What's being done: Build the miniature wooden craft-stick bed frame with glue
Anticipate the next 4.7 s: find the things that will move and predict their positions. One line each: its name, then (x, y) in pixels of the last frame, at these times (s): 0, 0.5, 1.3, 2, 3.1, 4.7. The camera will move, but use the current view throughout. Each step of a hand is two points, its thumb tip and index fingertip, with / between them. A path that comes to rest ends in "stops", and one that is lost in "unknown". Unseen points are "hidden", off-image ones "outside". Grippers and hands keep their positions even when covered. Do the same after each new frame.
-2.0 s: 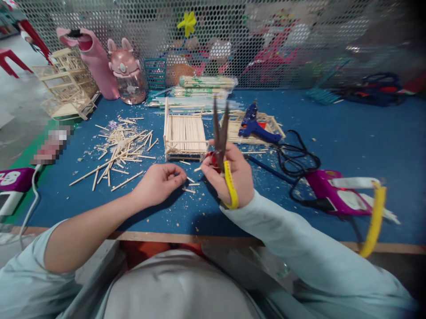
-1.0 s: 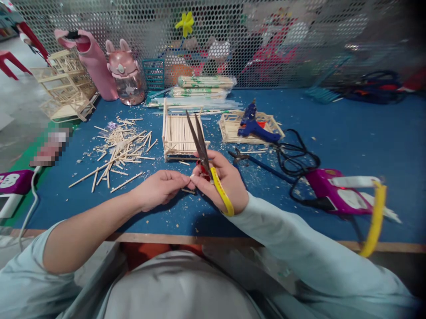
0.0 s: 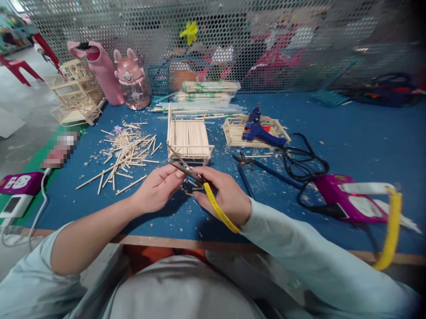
scissors with red and yellow handles: (200, 179) (206, 171) (218, 169) (202, 176) (201, 184) (250, 184)
short wooden stick piece: (183, 173) (183, 166) (193, 177) (184, 173) (187, 180) (167, 160)
left hand: (186, 170)/(182, 185) (186, 167)/(183, 181) (199, 180)/(198, 182) (188, 173)/(174, 185) (187, 177)/(169, 188) (164, 159)/(156, 173)
right hand: (195, 195)/(187, 176) (201, 183)/(196, 176) (194, 180)/(200, 168) (187, 201)/(188, 170) (189, 194)/(191, 183) (192, 170)/(194, 168)

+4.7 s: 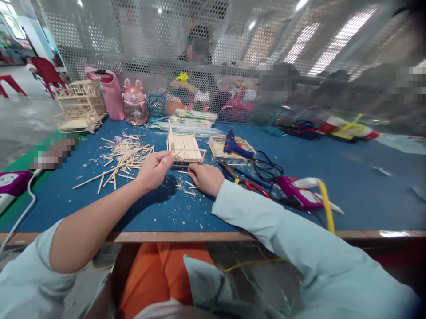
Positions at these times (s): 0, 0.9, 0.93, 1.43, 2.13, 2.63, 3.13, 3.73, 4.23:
short wooden stick piece: (174, 157) (174, 155) (173, 154) (172, 153) (184, 167) (194, 191) stops
left hand: (171, 156)/(164, 168) (169, 155)/(163, 166) (168, 154)/(162, 165) (167, 152)/(161, 163) (182, 169)/(174, 179) (187, 186)/(196, 185) (168, 190)/(169, 191) (187, 182)/(183, 186) (177, 171)/(169, 174)

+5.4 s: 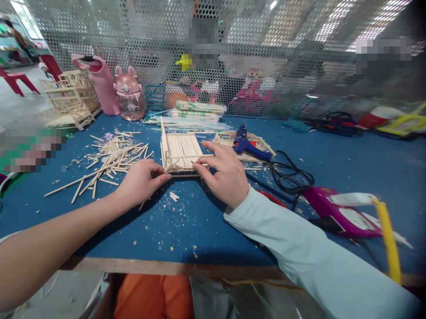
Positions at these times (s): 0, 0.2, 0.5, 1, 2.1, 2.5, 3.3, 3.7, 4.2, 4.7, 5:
short wooden stick piece: (194, 163) (194, 163) (197, 164) (191, 177) (195, 163) (194, 164) hidden hidden (193, 164) (203, 195) (205, 217)
left hand: (170, 175)/(164, 181) (168, 178)/(159, 171) (178, 178)/(177, 179) (193, 175)/(194, 186) (181, 163)/(194, 125) (187, 166)/(203, 125) (193, 164)/(209, 131) (191, 164)/(206, 132) (191, 160)/(209, 130) (204, 189)/(193, 208) (208, 215)/(199, 228)
right hand: (196, 163)/(195, 166) (196, 163)/(195, 166) (200, 164)/(198, 164) (198, 178)/(192, 176) (198, 163)/(196, 163) (200, 163)/(195, 162) (214, 158)/(205, 152) (215, 164)/(206, 164) (198, 168)/(193, 169) (206, 197)/(202, 198) (214, 214)/(206, 211)

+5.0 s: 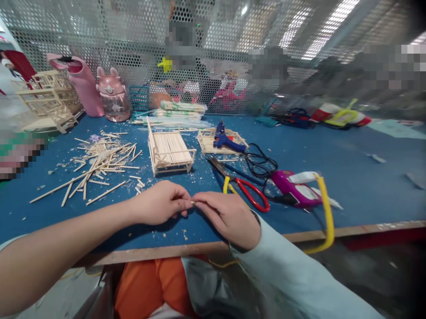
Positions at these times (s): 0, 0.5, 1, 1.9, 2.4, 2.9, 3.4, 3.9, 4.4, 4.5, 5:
scissors with red and yellow handles: (230, 178) (229, 179) (246, 167) (194, 189) (194, 194) (196, 194) (210, 161) (200, 149) (186, 176) (186, 176) (185, 181)
short wooden stick piece: (193, 203) (183, 185) (177, 179) (172, 182) (174, 185) (176, 189) (177, 179) (165, 165) (170, 173) stops
left hand: (195, 201)/(188, 213) (186, 187)/(182, 196) (180, 180)/(180, 187) (184, 180)/(179, 188) (184, 184)/(182, 193) (188, 189)/(182, 195) (178, 182)/(177, 188) (167, 168)/(166, 172) (176, 176)/(168, 173) (174, 176)/(168, 174) (170, 175)/(172, 175)
right hand: (200, 199)/(193, 198) (238, 188)/(239, 186) (254, 180)/(245, 169) (200, 205)/(186, 181) (200, 208)/(182, 184) (199, 199)/(186, 187) (200, 171)/(198, 159) (192, 164)/(190, 150) (175, 201)/(178, 170) (174, 202)/(177, 171) (175, 204)/(174, 174)

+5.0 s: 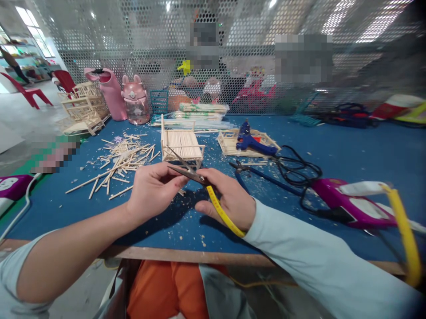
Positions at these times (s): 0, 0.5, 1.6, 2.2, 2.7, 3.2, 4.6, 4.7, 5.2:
scissors with red and yellow handles: (205, 183) (205, 183) (224, 165) (239, 146) (259, 140) (264, 138) (215, 171) (216, 168) (205, 177)
short wooden stick piece: (186, 177) (185, 177) (199, 181) (187, 172) (188, 184) (188, 184) hidden hidden hidden
short wooden stick piece: hidden hidden hidden hidden hidden (175, 182) (199, 189) (200, 188) (189, 174)
left hand: (188, 176)/(190, 176) (185, 178)/(187, 179) (205, 179)/(195, 172) (188, 177)/(187, 178) (177, 185)/(181, 188) (173, 183)/(176, 185) (206, 191)/(200, 206) (205, 187)/(198, 202) (191, 175)/(191, 188)
right hand: (193, 207)/(192, 176) (192, 198)/(193, 180) (201, 180)/(206, 164) (223, 161)/(218, 148) (245, 147)/(238, 139) (245, 143)/(242, 137) (195, 187)/(200, 169) (197, 186)/(202, 166) (193, 210)/(193, 171)

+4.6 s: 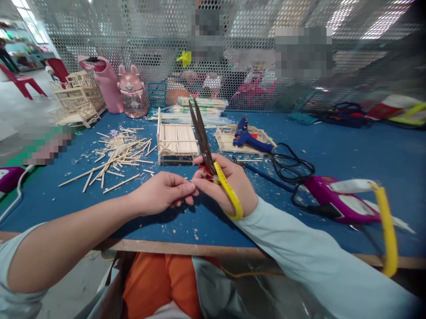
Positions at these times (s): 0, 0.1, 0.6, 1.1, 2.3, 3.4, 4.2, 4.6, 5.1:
scissors with red and yellow handles: (210, 165) (211, 162) (200, 171) (199, 170) (205, 169) (200, 173) stops
short wooden stick piece: (194, 183) (195, 182) (184, 169) (181, 167) (188, 168) (185, 170) (190, 170) (184, 170) (183, 171)
left hand: (201, 185)/(194, 200) (200, 181)/(192, 196) (186, 169)/(186, 182) (181, 169)/(193, 171) (187, 169)/(189, 179) (184, 174)/(191, 182) (187, 172)/(189, 184) (186, 172)/(187, 186) (175, 176)/(180, 187)
right hand: (190, 180)/(195, 163) (192, 180)/(197, 160) (187, 203)/(189, 165) (187, 206)/(189, 165) (207, 182)/(193, 170) (202, 190)/(189, 166) (205, 189)/(188, 175) (204, 190)/(188, 168) (203, 189)/(188, 169)

